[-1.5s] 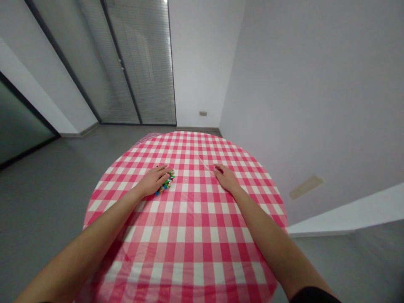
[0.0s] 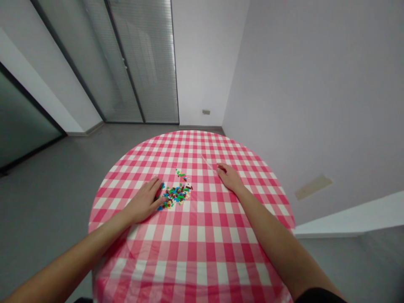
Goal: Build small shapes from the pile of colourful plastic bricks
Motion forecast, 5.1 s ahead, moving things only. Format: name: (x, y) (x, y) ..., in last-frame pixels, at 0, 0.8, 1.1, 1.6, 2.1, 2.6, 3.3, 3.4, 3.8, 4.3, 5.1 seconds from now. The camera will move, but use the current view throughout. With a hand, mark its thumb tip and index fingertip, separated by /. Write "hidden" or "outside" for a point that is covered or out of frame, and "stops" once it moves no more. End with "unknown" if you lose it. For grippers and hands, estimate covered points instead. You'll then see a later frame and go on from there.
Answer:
pile of colourful plastic bricks: (175, 194) (175, 199) (181, 199) (184, 194) (197, 193) (195, 192) (191, 193) (192, 193) (190, 193) (192, 196) (193, 197)
left hand: (166, 199)/(163, 182) (191, 183)/(195, 180) (192, 198)/(199, 187) (185, 214)/(182, 183) (203, 208)/(202, 182) (194, 187)/(196, 176) (167, 212)/(171, 199) (169, 209)/(170, 200) (186, 199)/(179, 195) (183, 188)/(192, 182) (181, 185)/(187, 184)
right hand: (218, 169)/(216, 164) (218, 168)/(217, 163) (218, 169)/(216, 164) (218, 169)/(217, 164) (218, 169)/(217, 164) (207, 180)/(204, 176) (205, 182)/(197, 176) (202, 184)/(195, 176) (192, 198)/(185, 187) (200, 189)/(189, 185) (206, 188)/(202, 188)

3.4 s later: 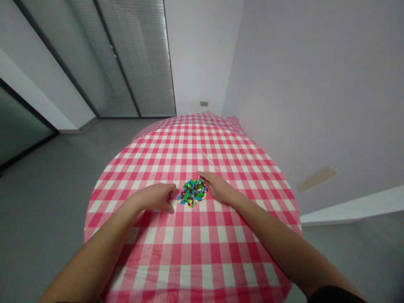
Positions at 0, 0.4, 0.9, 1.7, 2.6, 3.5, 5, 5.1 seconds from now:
small green brick: hidden hidden hidden hidden (207, 185) (188, 162) (182, 159) (182, 159)
left hand: (170, 210)/(170, 199) (187, 198)/(179, 194) (183, 186)/(192, 179) (180, 183)/(187, 181) (184, 184)/(194, 181) (179, 177)/(177, 168) (186, 185)/(192, 183) (187, 188)/(194, 185)
right hand: (204, 181)/(195, 173) (194, 197)/(185, 185) (201, 187)/(190, 183) (207, 185)/(203, 185) (209, 185)/(208, 186) (189, 162)/(189, 162) (201, 187)/(197, 187) (200, 188)/(195, 188)

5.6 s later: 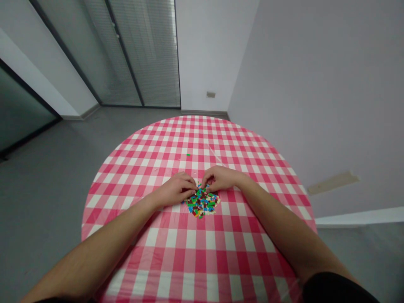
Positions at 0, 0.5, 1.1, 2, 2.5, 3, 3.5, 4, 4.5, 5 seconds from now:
small green brick: (202, 186) (201, 165) (199, 166) (199, 166) (191, 162) (189, 163) (188, 157) stops
small green brick: hidden hidden hidden hidden hidden hidden hidden hidden (190, 184) (197, 166)
left hand: (196, 192)/(199, 194) (192, 181)/(196, 183) (189, 178)/(191, 171) (199, 166)/(199, 170) (191, 162)/(191, 163) (187, 164)/(190, 164) (186, 164)/(190, 159) (186, 164)/(190, 160) (184, 163)/(188, 165) (196, 168)/(197, 168)
right hand: (207, 192)/(201, 189) (202, 167)/(200, 166) (201, 168)/(197, 168) (200, 167)/(198, 165) (202, 164)/(198, 160) (204, 163)/(199, 160) (203, 163)/(199, 160) (199, 170)/(196, 169) (190, 183)/(189, 184) (199, 167)/(198, 167)

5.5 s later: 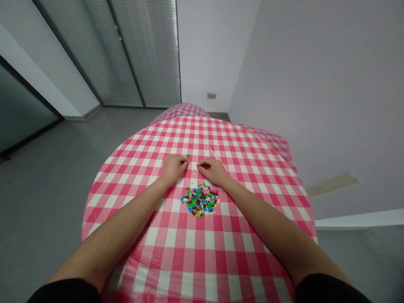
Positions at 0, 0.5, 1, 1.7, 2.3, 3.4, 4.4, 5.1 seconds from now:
right hand: (200, 168)/(196, 167) (199, 167)/(195, 166) (199, 167)/(195, 166) (200, 168)/(195, 166) (199, 168)/(195, 166) (214, 190)/(213, 188) (211, 159)/(210, 158) (212, 157)/(210, 157)

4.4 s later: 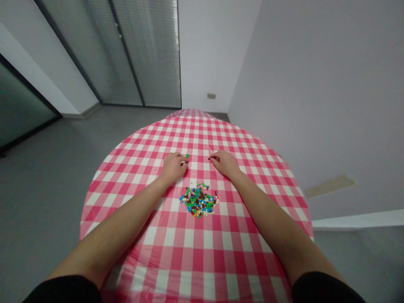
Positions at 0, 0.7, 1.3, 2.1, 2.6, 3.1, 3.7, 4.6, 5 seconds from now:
right hand: (210, 158)/(209, 158) (211, 157)/(209, 157) (209, 192)/(203, 193) (209, 196)/(201, 198) (207, 195)/(210, 198) (208, 195)/(207, 197) (216, 161)/(214, 161) (211, 158)/(210, 154) (211, 157)/(210, 157)

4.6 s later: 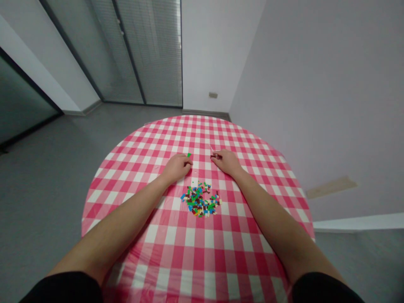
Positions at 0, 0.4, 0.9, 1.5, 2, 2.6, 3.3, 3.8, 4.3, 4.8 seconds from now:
small blue brick: (183, 197) (183, 197) (183, 197) (183, 197) (183, 196) (186, 174) stops
left hand: (188, 164)/(193, 166) (188, 164)/(193, 166) (188, 165)/(192, 166) (182, 173)/(189, 173) (183, 199)/(184, 197) (183, 175)/(185, 175) (185, 174)/(185, 174) (194, 208)/(197, 192) (196, 206)/(191, 200) (196, 184)/(196, 185)
right hand: (212, 158)/(212, 154) (212, 157)/(211, 156) (213, 156)/(214, 151) (217, 159)/(216, 160) (217, 158)/(216, 159) (216, 158)/(215, 160) (215, 160)/(213, 160) (207, 185)/(201, 187) (212, 191)/(210, 189) (200, 181)/(206, 173)

